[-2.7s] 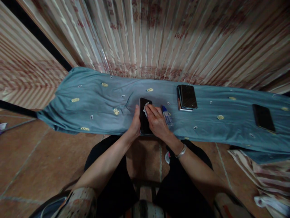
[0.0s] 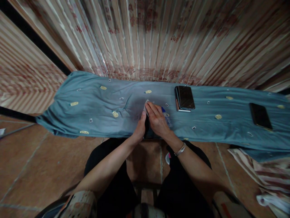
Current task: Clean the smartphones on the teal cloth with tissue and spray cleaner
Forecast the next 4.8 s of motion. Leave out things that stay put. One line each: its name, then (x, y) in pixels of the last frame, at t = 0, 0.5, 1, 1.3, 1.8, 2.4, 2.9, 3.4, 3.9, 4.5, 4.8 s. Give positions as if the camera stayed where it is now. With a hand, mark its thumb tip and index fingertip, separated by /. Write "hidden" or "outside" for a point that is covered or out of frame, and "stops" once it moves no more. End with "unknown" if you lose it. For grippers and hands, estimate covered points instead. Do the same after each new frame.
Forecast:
white smartphone: (151, 120) (149, 119) (147, 118) (146, 118) (143, 115) (135, 110) (132, 109) (136, 111) (139, 112) (142, 114) (146, 117)
white tissue: (146, 107) (147, 107) (151, 108) (152, 108) (148, 112) (142, 120) (142, 123) (139, 124) (135, 124) (138, 114) (143, 111)
right hand: (150, 114)/(143, 104) (151, 113)/(145, 102) (154, 112)/(148, 102) (153, 111)/(149, 102) (150, 114)/(145, 106) (144, 123)/(138, 115) (145, 125)/(138, 120) (141, 126)/(134, 123) (138, 126)/(130, 122) (142, 121)/(134, 115) (146, 117)/(138, 109)

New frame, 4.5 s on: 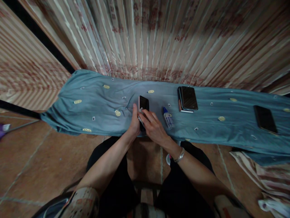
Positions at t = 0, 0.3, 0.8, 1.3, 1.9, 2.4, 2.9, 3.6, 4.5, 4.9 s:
white smartphone: (144, 113) (148, 117) (152, 120) (151, 119) (149, 118) (144, 114) (137, 110) (136, 108) (141, 110) (146, 116)
white tissue: (140, 113) (145, 110) (150, 108) (155, 109) (155, 110) (149, 114) (144, 120) (144, 121) (138, 119) (142, 110)
left hand: (135, 106)/(148, 105) (141, 108)/(149, 104) (148, 111)/(153, 109) unknown
right hand: (144, 121)/(136, 114) (148, 117)/(140, 108) (153, 112)/(147, 101) (157, 110)/(152, 101) (156, 110)/(153, 102) (151, 115)/(147, 107) (146, 121)/(142, 113) (147, 122)/(140, 118) (141, 124)/(133, 115) (146, 118)/(138, 108)

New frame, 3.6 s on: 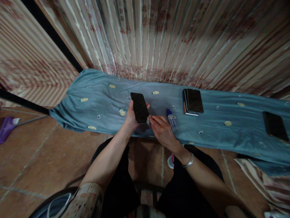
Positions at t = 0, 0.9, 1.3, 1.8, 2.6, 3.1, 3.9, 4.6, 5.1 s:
white smartphone: (140, 108) (146, 111) (150, 117) (154, 118) (149, 115) (145, 111) (152, 117) (155, 120) (149, 114)
white tissue: (149, 121) (142, 119) (147, 111) (152, 105) (151, 108) (146, 116) (150, 110) (153, 108) (145, 115)
left hand: (131, 100)/(143, 99) (135, 103)/(151, 102) (143, 107)/(152, 104) (147, 109)/(154, 104) (141, 104)/(152, 102) (137, 103)/(149, 101) (146, 108)/(154, 105) (148, 110)/(156, 104) (141, 105)/(152, 105)
right hand: (151, 123)/(145, 118) (146, 125)/(138, 115) (150, 118)/(143, 109) (156, 112)/(149, 100) (154, 116)/(148, 105) (150, 123)/(142, 112) (153, 119)/(146, 109) (156, 116)/(150, 104) (149, 124)/(141, 112)

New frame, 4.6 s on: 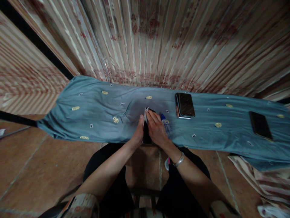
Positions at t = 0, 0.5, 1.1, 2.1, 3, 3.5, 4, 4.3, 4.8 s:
white smartphone: (149, 126) (144, 121) (139, 116) (139, 117) (149, 125) stops
white tissue: (146, 114) (139, 121) (135, 127) (142, 122) (153, 114) (152, 113) (148, 113) (145, 115) (146, 115)
left hand: (142, 116)/(149, 110) (134, 112)/(146, 111) (128, 109)/(143, 107) (132, 109)/(143, 107) (145, 116)/(153, 114) (147, 118)/(153, 114) (145, 116)/(151, 112) stops
right hand: (150, 122)/(143, 111) (143, 131)/(135, 119) (140, 136)/(131, 125) (145, 129)/(139, 119) (155, 119)/(150, 110) (154, 118)/(150, 109) (151, 121)/(145, 111) (150, 123)/(141, 115) (150, 123)/(142, 115)

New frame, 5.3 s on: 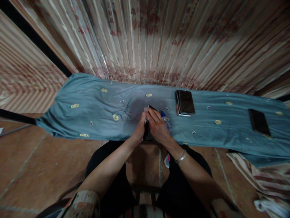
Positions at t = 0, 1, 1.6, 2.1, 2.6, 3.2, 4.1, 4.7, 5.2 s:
white smartphone: (148, 122) (147, 119) (137, 113) (135, 112) (140, 114) (144, 115) (146, 115) (141, 118) (142, 119)
white tissue: (146, 112) (151, 112) (143, 121) (144, 123) (138, 125) (148, 128) (151, 135) (149, 138) (150, 126)
right hand: (150, 121)/(141, 112) (152, 117)/(150, 107) (145, 127)/(140, 117) (146, 128)/(139, 121) (141, 130)/(134, 123) (146, 125)/(143, 118) (151, 125)/(149, 124) (148, 127)/(146, 125) (149, 122)/(146, 120)

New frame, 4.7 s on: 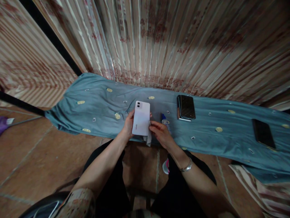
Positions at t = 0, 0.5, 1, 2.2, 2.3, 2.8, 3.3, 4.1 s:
white smartphone: (141, 119) (143, 120) hidden hidden (148, 124) (151, 128) (148, 124) (144, 118)
white tissue: (148, 138) (150, 127) (155, 119) (148, 121) (147, 124) (149, 119) (144, 122) (139, 132)
right hand: (148, 128)/(146, 125) (149, 123)/(146, 121) (154, 116)/(151, 115) (150, 127)/(143, 119) (150, 128)/(142, 120) (152, 124)/(145, 114) (148, 128)/(140, 119) (142, 136)/(133, 132)

